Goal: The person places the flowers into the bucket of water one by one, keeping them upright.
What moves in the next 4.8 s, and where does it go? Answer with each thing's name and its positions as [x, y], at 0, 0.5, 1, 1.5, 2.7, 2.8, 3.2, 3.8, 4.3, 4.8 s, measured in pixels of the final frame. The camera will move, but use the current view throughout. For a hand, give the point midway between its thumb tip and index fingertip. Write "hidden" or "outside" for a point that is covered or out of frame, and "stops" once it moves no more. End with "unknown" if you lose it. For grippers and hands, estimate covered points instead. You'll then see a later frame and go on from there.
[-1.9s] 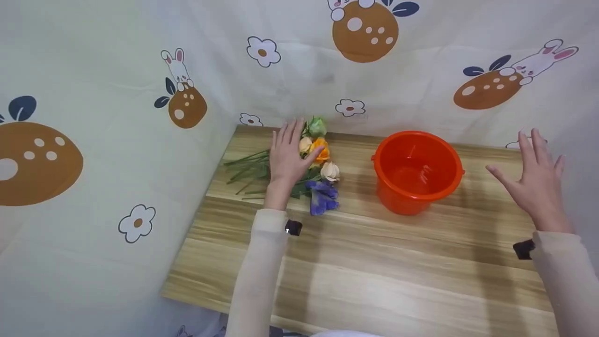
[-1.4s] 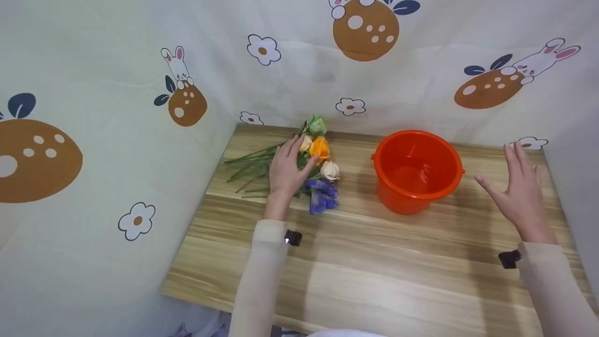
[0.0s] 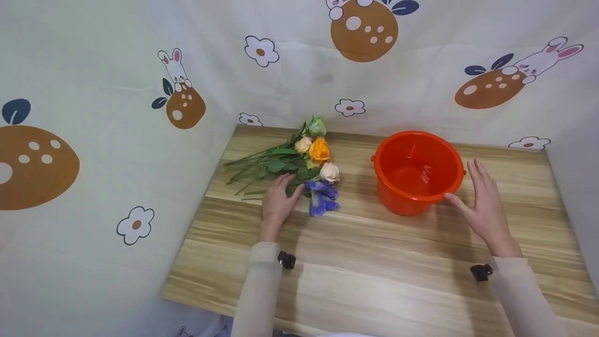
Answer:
blue-purple iris flower: [319, 197] [319, 197] [319, 197] [319, 197] [321, 197] [321, 196] [323, 189] [321, 171] [314, 157] [311, 142]
left hand: [295, 182] [291, 185] [288, 193] [290, 197] [294, 199] [295, 199] [297, 196] [299, 188] [298, 178] [299, 169]

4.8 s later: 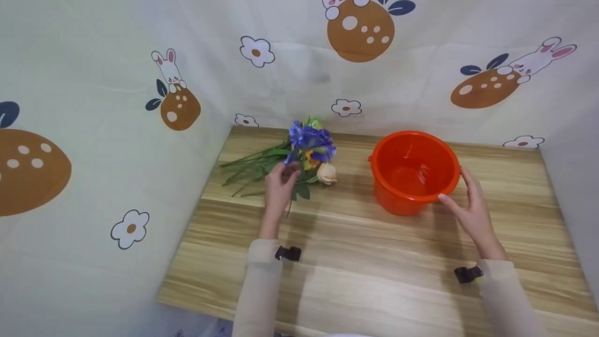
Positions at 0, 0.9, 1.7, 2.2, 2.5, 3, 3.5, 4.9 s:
blue-purple iris flower: [308, 143] [305, 122] [331, 89] [358, 75] [373, 73] [399, 93] [421, 114] [445, 133]
left hand: [296, 170] [304, 152] [331, 124] [358, 111] [374, 109] [396, 126] [412, 144] [416, 150]

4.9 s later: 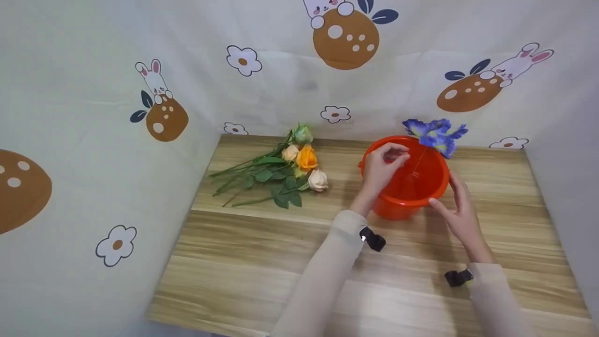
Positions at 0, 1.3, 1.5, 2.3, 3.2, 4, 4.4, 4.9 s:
left hand: [405, 155] [357, 171] [343, 176] [296, 188] [262, 196] [262, 200] [266, 203] [268, 206]

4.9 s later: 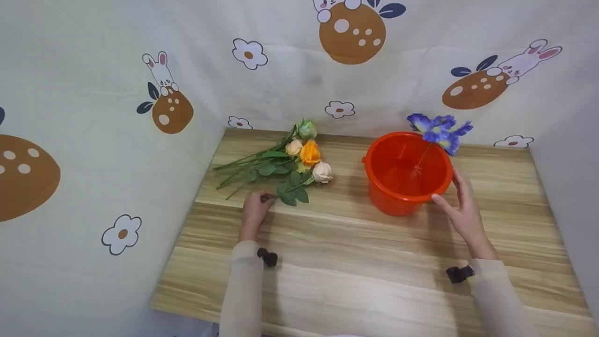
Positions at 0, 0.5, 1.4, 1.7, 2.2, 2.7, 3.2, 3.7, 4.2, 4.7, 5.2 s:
cream rose with leafy stem: [307, 182] [308, 177] [318, 165] [323, 159] [329, 148] [335, 129] [353, 115] [374, 103] [389, 100] [406, 98] [417, 100]
left hand: [271, 200] [272, 198] [282, 190] [287, 187] [299, 179] [312, 167] [328, 154] [345, 147] [359, 144] [374, 142] [387, 142]

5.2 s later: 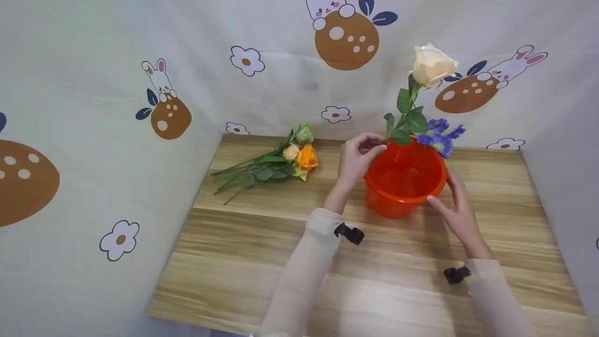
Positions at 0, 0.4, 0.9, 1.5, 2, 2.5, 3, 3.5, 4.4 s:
cream rose with leafy stem: [411, 104] [416, 102] [418, 117] [420, 124] [422, 127] [425, 132] [430, 149] stops
left hand: [382, 146] [391, 145] [393, 156] [391, 163] [392, 166] stops

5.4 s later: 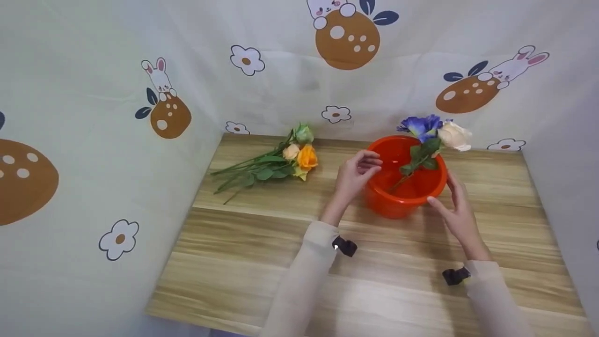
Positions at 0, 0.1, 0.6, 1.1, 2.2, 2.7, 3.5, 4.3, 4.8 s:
orange rose and small yellow flower bunch: [292, 167] [292, 167] [292, 167] [292, 167] [292, 167] [295, 165] [300, 167] [306, 163] [309, 156]
left hand: [376, 164] [373, 165] [350, 166] [312, 173] [249, 186] [250, 189] [267, 189] [272, 183] [275, 178]

